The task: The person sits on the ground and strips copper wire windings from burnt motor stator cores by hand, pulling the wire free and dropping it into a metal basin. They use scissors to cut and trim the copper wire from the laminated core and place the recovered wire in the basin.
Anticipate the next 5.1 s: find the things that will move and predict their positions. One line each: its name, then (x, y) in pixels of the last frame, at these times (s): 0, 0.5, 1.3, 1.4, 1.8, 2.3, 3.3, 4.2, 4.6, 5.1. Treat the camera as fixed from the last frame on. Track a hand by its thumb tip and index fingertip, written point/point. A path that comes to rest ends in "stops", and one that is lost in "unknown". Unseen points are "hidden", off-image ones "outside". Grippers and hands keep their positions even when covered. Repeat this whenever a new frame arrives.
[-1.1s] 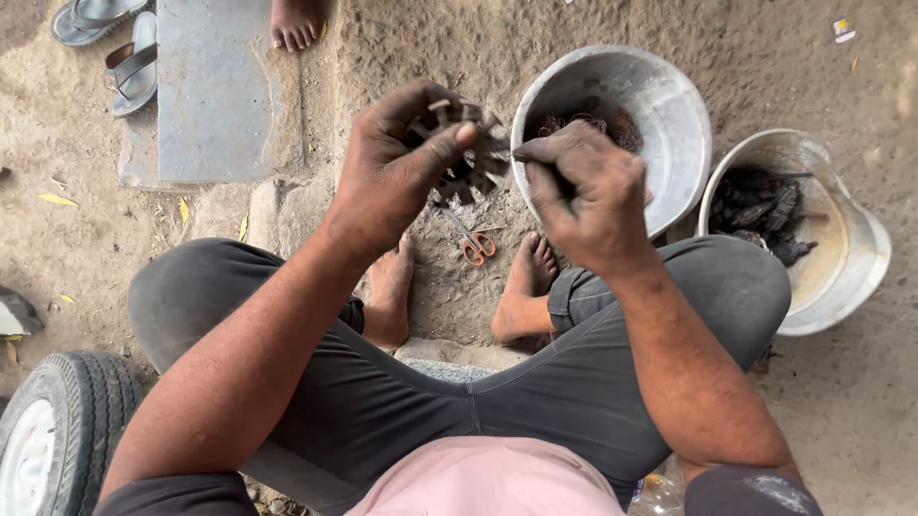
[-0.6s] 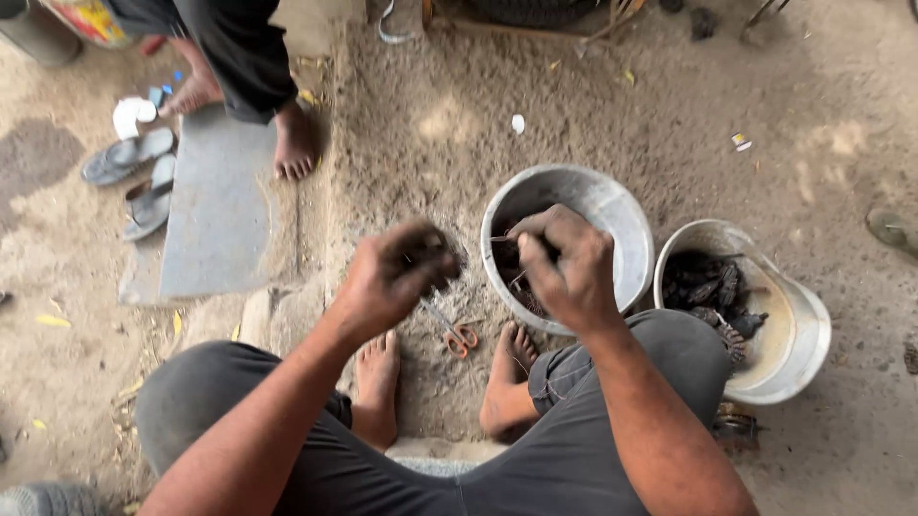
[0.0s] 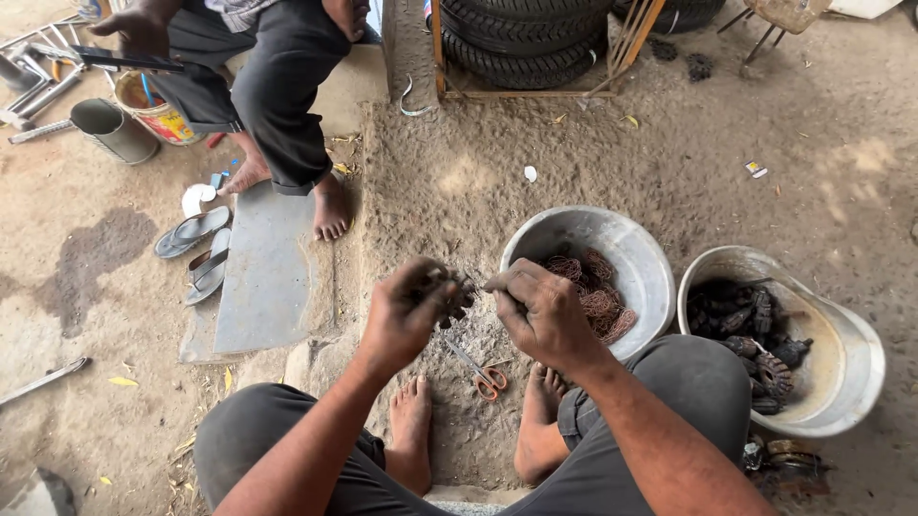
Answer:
toothed metal stator core: (442, 297) (450, 310) (437, 276) (437, 278) (450, 285) (470, 293) (450, 307) (453, 316) stops
thin copper wire strand: hidden hidden (502, 287) (505, 277) (478, 270) (504, 282) (485, 291) (508, 290) (487, 303) (500, 305)
left hand: (451, 287)/(451, 279) (459, 296)/(458, 287) (452, 270)/(449, 262) (456, 271)/(453, 263) (464, 273)/(463, 267) (487, 294)/(477, 275) (458, 289)/(453, 283) (465, 303)/(460, 294) (470, 307)/(465, 298) (465, 303)/(459, 291)
right hand: (502, 290)/(494, 287) (530, 268)/(525, 260) (524, 284)/(524, 284) (538, 275)/(537, 278) (526, 283)/(516, 257) (519, 282)/(515, 280) (494, 301)/(494, 301) (521, 279)/(518, 276) (499, 302)/(491, 302) (520, 296)/(512, 303)

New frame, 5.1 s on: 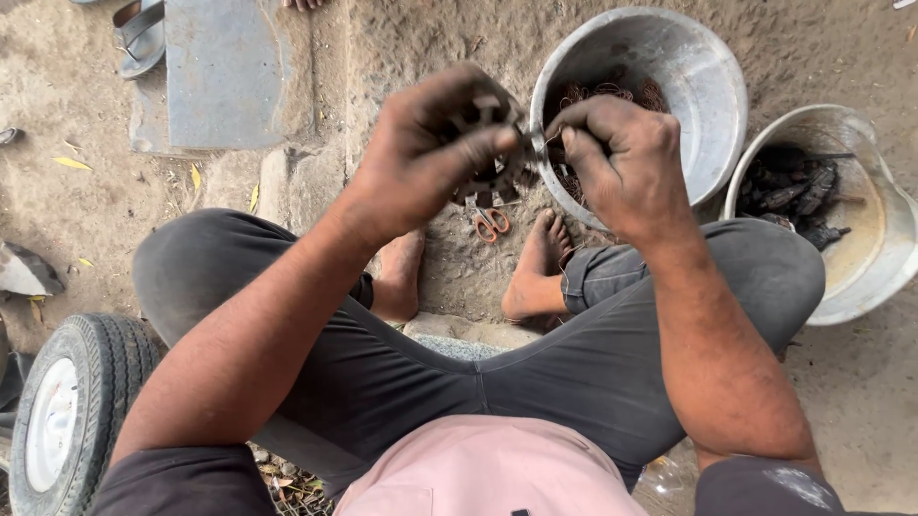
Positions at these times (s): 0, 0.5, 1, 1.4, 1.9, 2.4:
thin copper wire strand: (545, 138) (552, 107) (549, 135) (565, 124) (538, 135) (565, 125)
right hand: (578, 130)/(562, 138) (582, 127)/(577, 94) (579, 128)/(571, 139) (595, 111)/(585, 116) (565, 132)/(554, 136) (615, 115)/(599, 127)

